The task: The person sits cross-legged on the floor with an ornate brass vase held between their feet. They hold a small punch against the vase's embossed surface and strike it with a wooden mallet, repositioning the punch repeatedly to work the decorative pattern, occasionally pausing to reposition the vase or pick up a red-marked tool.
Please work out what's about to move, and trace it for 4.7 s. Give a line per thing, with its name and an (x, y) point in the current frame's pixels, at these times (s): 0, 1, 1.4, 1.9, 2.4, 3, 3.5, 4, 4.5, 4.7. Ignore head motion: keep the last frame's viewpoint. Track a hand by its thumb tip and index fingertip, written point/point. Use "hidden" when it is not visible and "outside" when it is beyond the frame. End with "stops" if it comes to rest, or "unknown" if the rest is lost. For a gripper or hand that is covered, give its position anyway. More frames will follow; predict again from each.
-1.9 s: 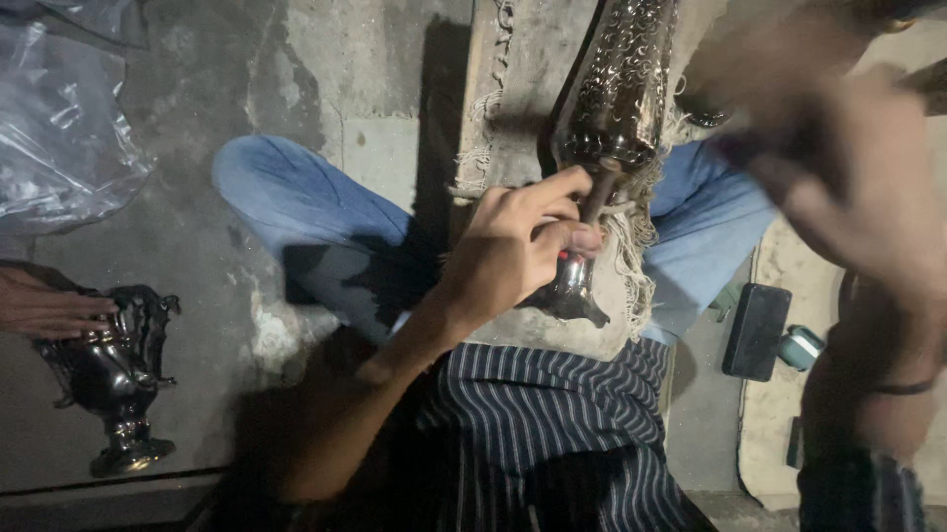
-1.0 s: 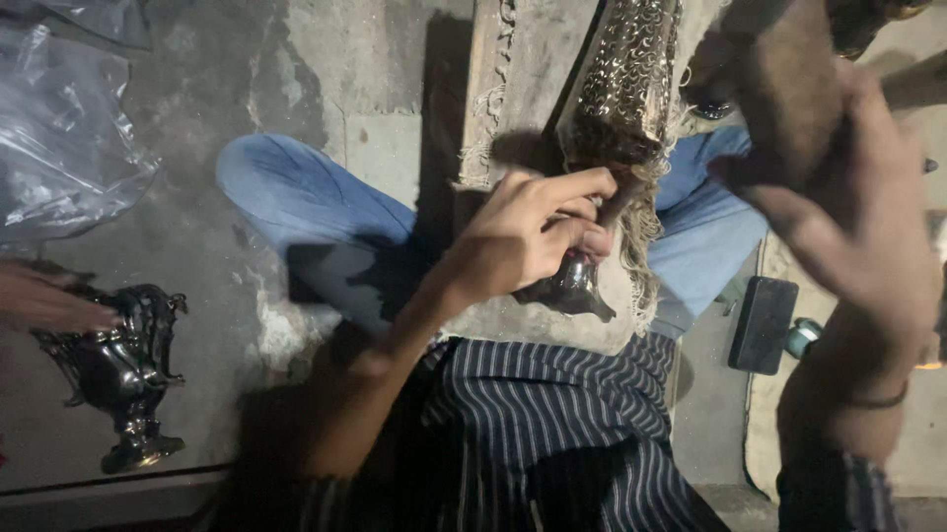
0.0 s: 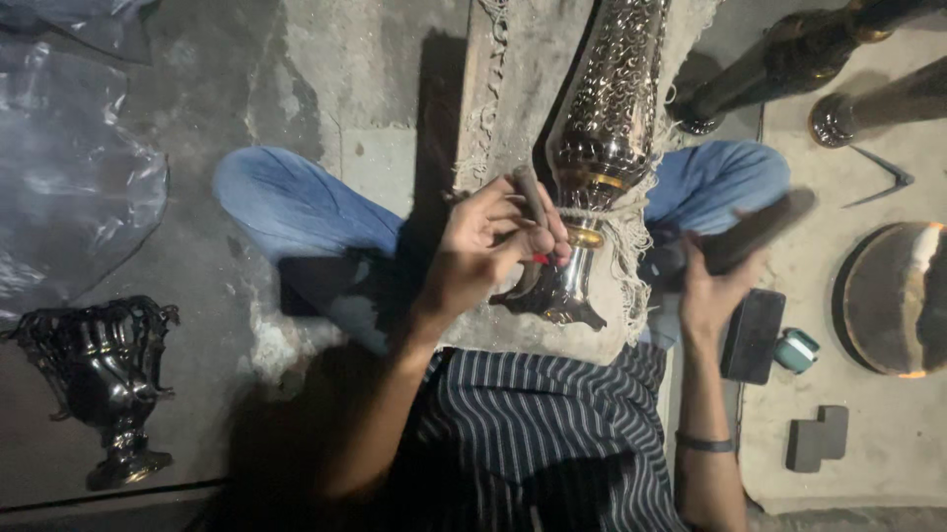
small metal punch with red mark: (536, 210) (533, 218) (532, 181) (552, 173) (687, 209) (813, 227) (782, 236) (747, 221) (737, 216) (721, 216)
wooden mallet stick: (752, 233) (571, 139) (631, 292) (579, 379) (783, 261) (794, 233) (766, 236) (808, 221) (767, 216) (757, 217)
left hand: (550, 240)/(548, 210) (548, 230)/(542, 223) (561, 191)/(538, 174) (581, 175)/(554, 158) (696, 229)/(711, 180) (755, 282)/(815, 203) (745, 267)/(804, 219) (706, 233)/(762, 209) (722, 235)/(754, 191) (697, 231)/(715, 216)
right hand: (688, 226)/(754, 201) (673, 95)/(602, 61) (643, 333)/(659, 281) (636, 345)/(630, 331) (723, 281)/(755, 255) (755, 258)/(797, 222) (774, 267)/(797, 207) (790, 262)/(822, 202) (721, 248)/(755, 233) (718, 256)/(751, 233)

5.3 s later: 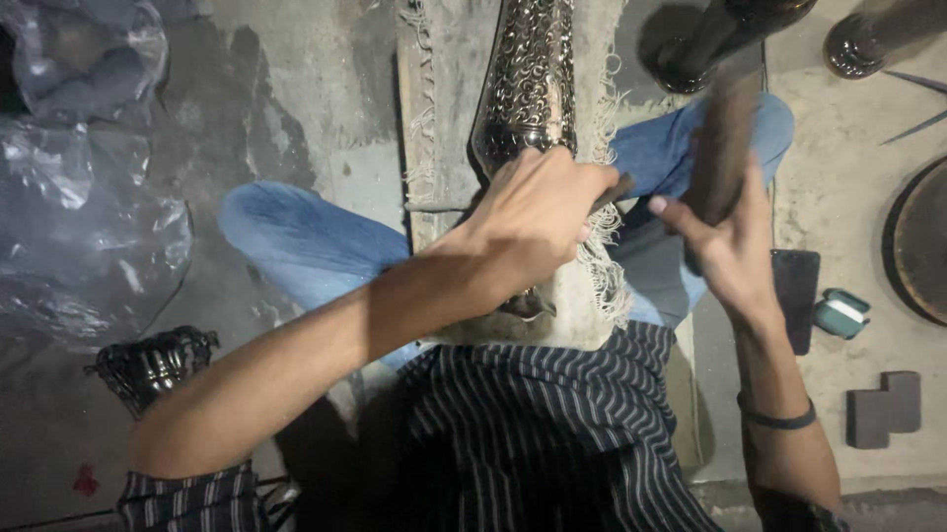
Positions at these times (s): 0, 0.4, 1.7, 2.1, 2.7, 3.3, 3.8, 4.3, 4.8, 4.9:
small metal punch with red mark: (605, 195) (584, 197) (575, 199) (576, 195) (549, 200) (523, 204) (487, 205) stops
wooden mallet stick: (721, 160) (753, 118) (759, 136) (720, 146) (668, 150) (645, 70) (690, 152) (731, 66) (605, 130) (613, 149)
left hand: (586, 214)/(608, 185) (561, 224)/(586, 180) (554, 228)/(576, 190) (550, 222)/(573, 194) (535, 219)/(557, 185) (517, 228)/(522, 192) (504, 224)/(506, 184) (500, 216)/(494, 189) (489, 218)/(493, 189) (493, 229)/(485, 202)
right hand: (653, 215)/(691, 147) (689, 176)/(747, 102) (695, 189)/(756, 116) (683, 209)/(719, 145) (663, 199)/(644, 133) (664, 165)/(627, 76) (643, 209)/(682, 171) (704, 150)/(731, 45) (630, 162)/(629, 68) (655, 182)/(612, 103)

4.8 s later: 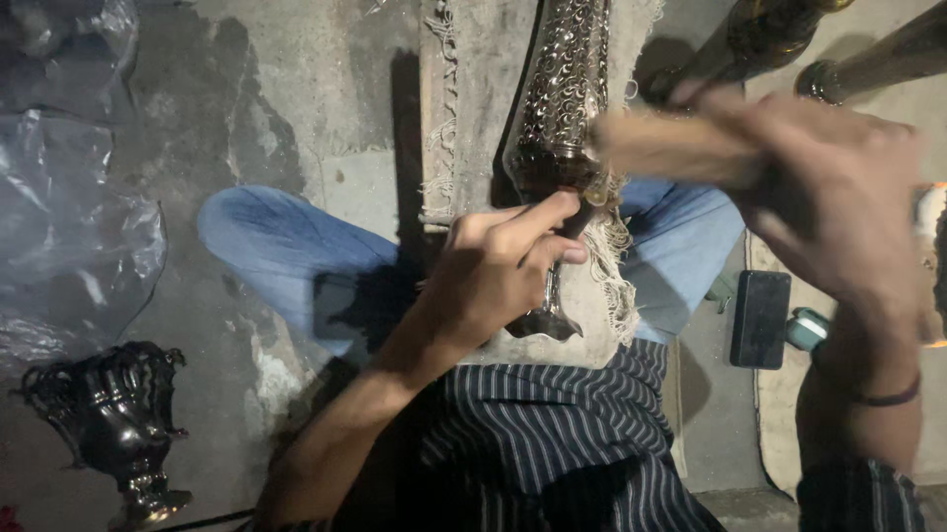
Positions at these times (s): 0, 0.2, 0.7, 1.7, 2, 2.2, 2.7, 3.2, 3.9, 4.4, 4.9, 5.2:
small metal punch with red mark: (576, 223) (582, 221) (607, 212) (563, 219) (551, 220) (543, 223) (528, 216) (566, 212) (559, 210) (522, 212) (503, 211) (499, 214)
wooden mallet stick: (688, 152) (678, 170) (742, 152) (608, 160) (631, 136) (603, 164) (727, 55) (669, 88) (668, 101) (582, 147) (573, 120) (582, 118)
left hand: (569, 235)/(577, 205) (579, 247)/(579, 219) (594, 239)/(617, 190) (567, 234)/(564, 206) (553, 239)/(550, 207) (544, 237)/(532, 205) (533, 231)/(530, 220) (558, 232)/(573, 203) (533, 221)/(561, 198) (529, 230)/(518, 193) (512, 229)/(509, 224) (509, 237)/(509, 227)
right hand: (703, 185)/(733, 92) (715, 204)/(686, 126) (686, 205)/(739, 125) (715, 201)/(616, 109) (688, 166)/(628, 75) (697, 214)/(621, 118) (674, 142)/(689, 43) (650, 169)/(666, 74) (648, 172)/(655, 128) (655, 183)/(605, 99) (652, 163)/(587, 66) (666, 159)/(587, 65)

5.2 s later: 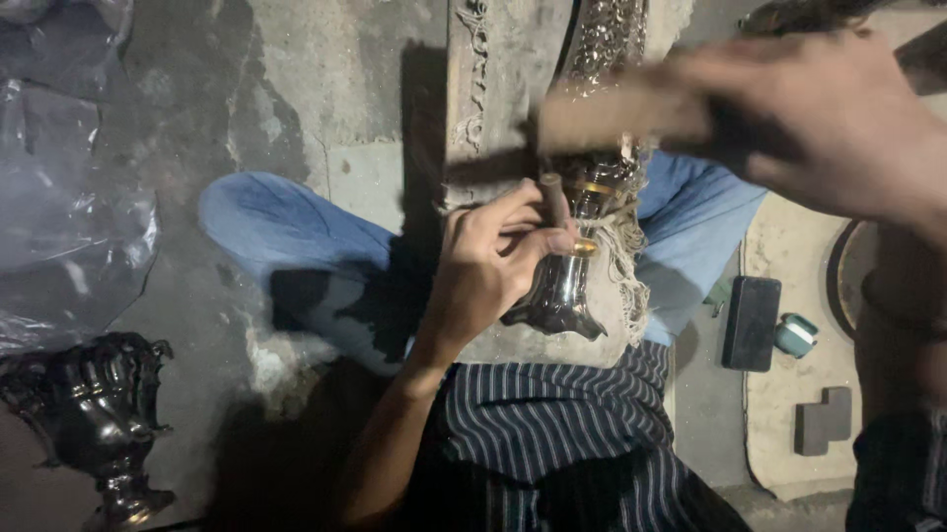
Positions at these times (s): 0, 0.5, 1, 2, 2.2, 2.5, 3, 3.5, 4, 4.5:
small metal punch with red mark: (558, 208) (548, 202) (578, 196) (536, 198) (531, 203) (531, 208) (517, 199) (533, 194) (548, 194) (542, 202)
wooden mallet stick: (644, 115) (638, 104) (671, 61) (591, 86) (577, 86) (593, 138) (612, 25) (571, 90) (652, 51) (599, 154)
left hand: (566, 233)/(567, 222) (557, 223)/(554, 215) (580, 217)/(589, 196) (554, 226)/(553, 205) (550, 224)/(546, 210) (550, 230)/(542, 211) (537, 216)/(531, 200) (546, 221)/(545, 204) (541, 218)/(562, 197) (544, 221)/(555, 209)
right hand: (723, 161)/(660, 62) (677, 153)/(630, 82) (665, 140)/(673, 12) (626, 133)/(605, 61) (612, 132)/(564, 68) (678, 133)/(608, 83) (660, 89)/(657, 49) (620, 131)/(557, 56) (668, 112)/(683, 34) (695, 192)/(622, 114)

